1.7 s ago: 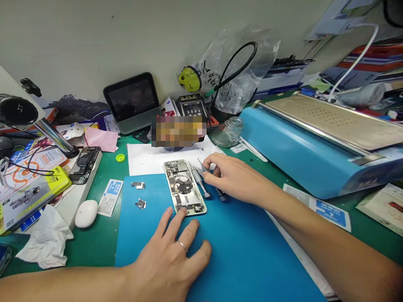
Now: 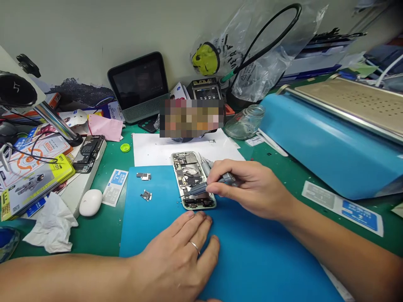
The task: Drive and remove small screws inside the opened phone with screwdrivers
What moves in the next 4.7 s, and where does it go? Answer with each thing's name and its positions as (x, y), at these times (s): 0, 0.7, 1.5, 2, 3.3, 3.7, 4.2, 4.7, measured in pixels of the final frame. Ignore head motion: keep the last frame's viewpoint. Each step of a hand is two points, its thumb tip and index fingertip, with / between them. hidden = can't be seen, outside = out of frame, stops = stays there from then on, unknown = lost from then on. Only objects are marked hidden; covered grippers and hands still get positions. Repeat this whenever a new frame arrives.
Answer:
dark gray precision screwdriver: (208, 185) (215, 177) (216, 193) (212, 183) (227, 174) (240, 178) (231, 181) (226, 177)
left hand: outside/(217, 236) (202, 229)/(200, 224) (197, 204)/(192, 206) (192, 201)/(191, 199) (183, 203)/(183, 193) (190, 203)/(185, 198) (193, 199)/(189, 199) (194, 197)/(190, 201)
right hand: (203, 184)/(209, 187) (214, 173)/(217, 178) (211, 198)/(195, 171) (197, 197)/(216, 156) (209, 175)/(233, 151) (216, 177)/(245, 150) (210, 185)/(230, 155) (208, 184)/(229, 150)

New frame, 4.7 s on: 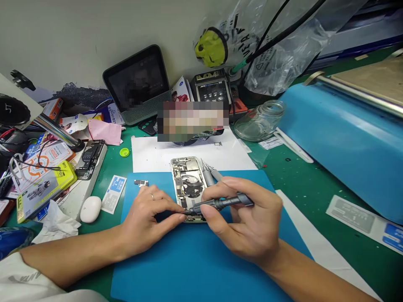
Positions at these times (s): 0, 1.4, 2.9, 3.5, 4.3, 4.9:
dark gray precision screwdriver: (219, 203) (218, 201) (218, 196) (219, 195) (222, 196) (222, 195)
right hand: (203, 203)/(220, 177) (204, 201)/(219, 174) (199, 200)/(214, 172) (199, 198)/(216, 182) (197, 197)/(212, 200) (195, 198)/(212, 198)

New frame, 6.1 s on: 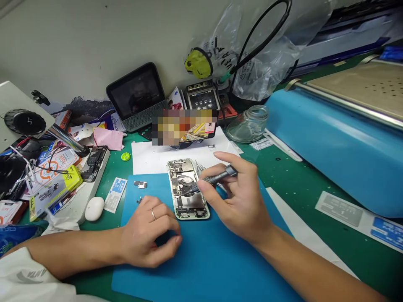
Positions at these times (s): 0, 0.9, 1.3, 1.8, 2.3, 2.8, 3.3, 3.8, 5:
dark gray precision screwdriver: (213, 180) (215, 180) (213, 177) (211, 179) (209, 180) (202, 193) (200, 199) (197, 198) (188, 201)
left hand: (178, 232)/(178, 235) (188, 284)/(203, 249) (189, 279)/(206, 253) (191, 272)/(206, 252) (191, 271)/(205, 251) (184, 301)/(208, 253) outside/(207, 253) (184, 300)/(208, 252) (189, 273)/(206, 254)
right hand: (199, 181)/(211, 157) (204, 184)/(216, 162) (205, 183)/(218, 151) (203, 184)/(211, 159) (202, 187)/(206, 160) (197, 201)/(194, 173) (199, 205)/(190, 183) (197, 203)/(184, 182) (201, 206)/(180, 196)

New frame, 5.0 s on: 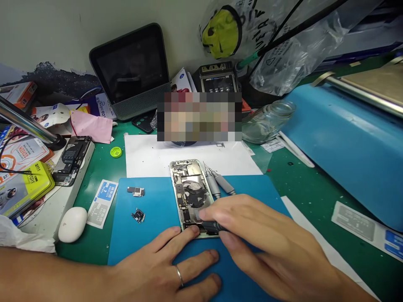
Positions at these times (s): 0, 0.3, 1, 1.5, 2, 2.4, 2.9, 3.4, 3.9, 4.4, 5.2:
dark gray precision screwdriver: (211, 226) (213, 225) (208, 228) (210, 228) (213, 228) (209, 231) (202, 236) (243, 206) (238, 217) (237, 217) (241, 220)
left hand: outside/(219, 280) outside/(218, 279) (198, 298)/(218, 277) outside/(219, 277) outside/(219, 280) outside outside (181, 238)/(184, 232) (183, 237)/(191, 248) (185, 239)/(190, 250) (190, 241)/(195, 246)
right hand: (225, 230)/(204, 222) (223, 228)/(202, 217) (224, 235)/(199, 229) (225, 235)/(200, 233) (219, 230)/(198, 221) (207, 231)/(200, 227) (207, 240)/(192, 239) (243, 211)/(269, 174) (236, 221)/(264, 186) (228, 220)/(260, 190) (227, 220)/(258, 188)

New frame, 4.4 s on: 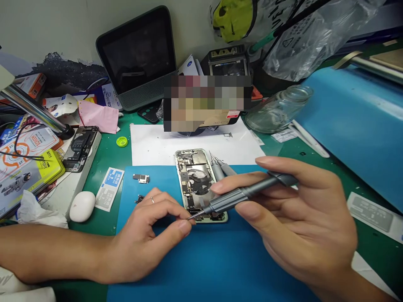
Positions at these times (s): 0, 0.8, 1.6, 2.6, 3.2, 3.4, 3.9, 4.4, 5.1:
dark gray precision screwdriver: (241, 195) (244, 197) (281, 188) (211, 212) (201, 214) (197, 211) (194, 208) stops
left hand: (188, 221)/(193, 230) (193, 221)/(197, 227) (199, 275)/(220, 271) (211, 283)/(201, 220) (210, 282)/(200, 229) (208, 285)/(198, 233) (206, 277)/(205, 232) (205, 280)/(201, 232) (211, 281)/(201, 227)
right hand: (231, 200)/(265, 165) (231, 201)/(263, 162) (248, 194)/(317, 148) (209, 212)/(199, 206) (211, 216)/(190, 215) (212, 211)/(188, 210) (206, 217)/(187, 205) (201, 212)/(182, 209) (207, 207)/(183, 204)

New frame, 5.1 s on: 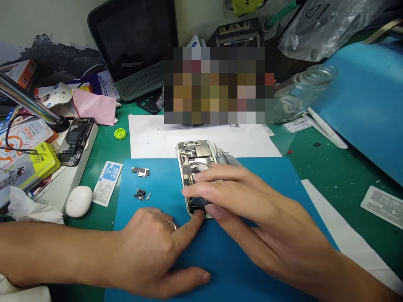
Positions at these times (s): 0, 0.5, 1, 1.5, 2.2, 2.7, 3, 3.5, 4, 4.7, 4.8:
dark gray precision screwdriver: (199, 203) (197, 206) hidden hidden hidden (341, 140) (268, 139) (251, 153) stops
silver screwdriver with red-dotted cap: (232, 160) (232, 160) (232, 160) (232, 160) (232, 160) (232, 160) (232, 160) (232, 160) (253, 159) (308, 144) (309, 145)
left hand: (213, 278)/(203, 222) (210, 275)/(204, 223) (206, 269)/(206, 226) (206, 268)/(201, 227) (208, 270)/(199, 233) (211, 272)/(206, 216) (209, 273)/(205, 214) (206, 270)/(199, 212) (207, 272)/(202, 212) (209, 267)/(220, 209) (208, 265)/(217, 209)
right hand: (211, 203)/(185, 200) (208, 208)/(185, 201) (203, 212)/(182, 200) (204, 212)/(180, 201) (196, 212)/(177, 202) (296, 141)/(285, 148) (274, 153)/(242, 147) (237, 162)/(238, 168) (248, 156)/(246, 162) (285, 145)/(281, 141) (286, 145)/(281, 141)

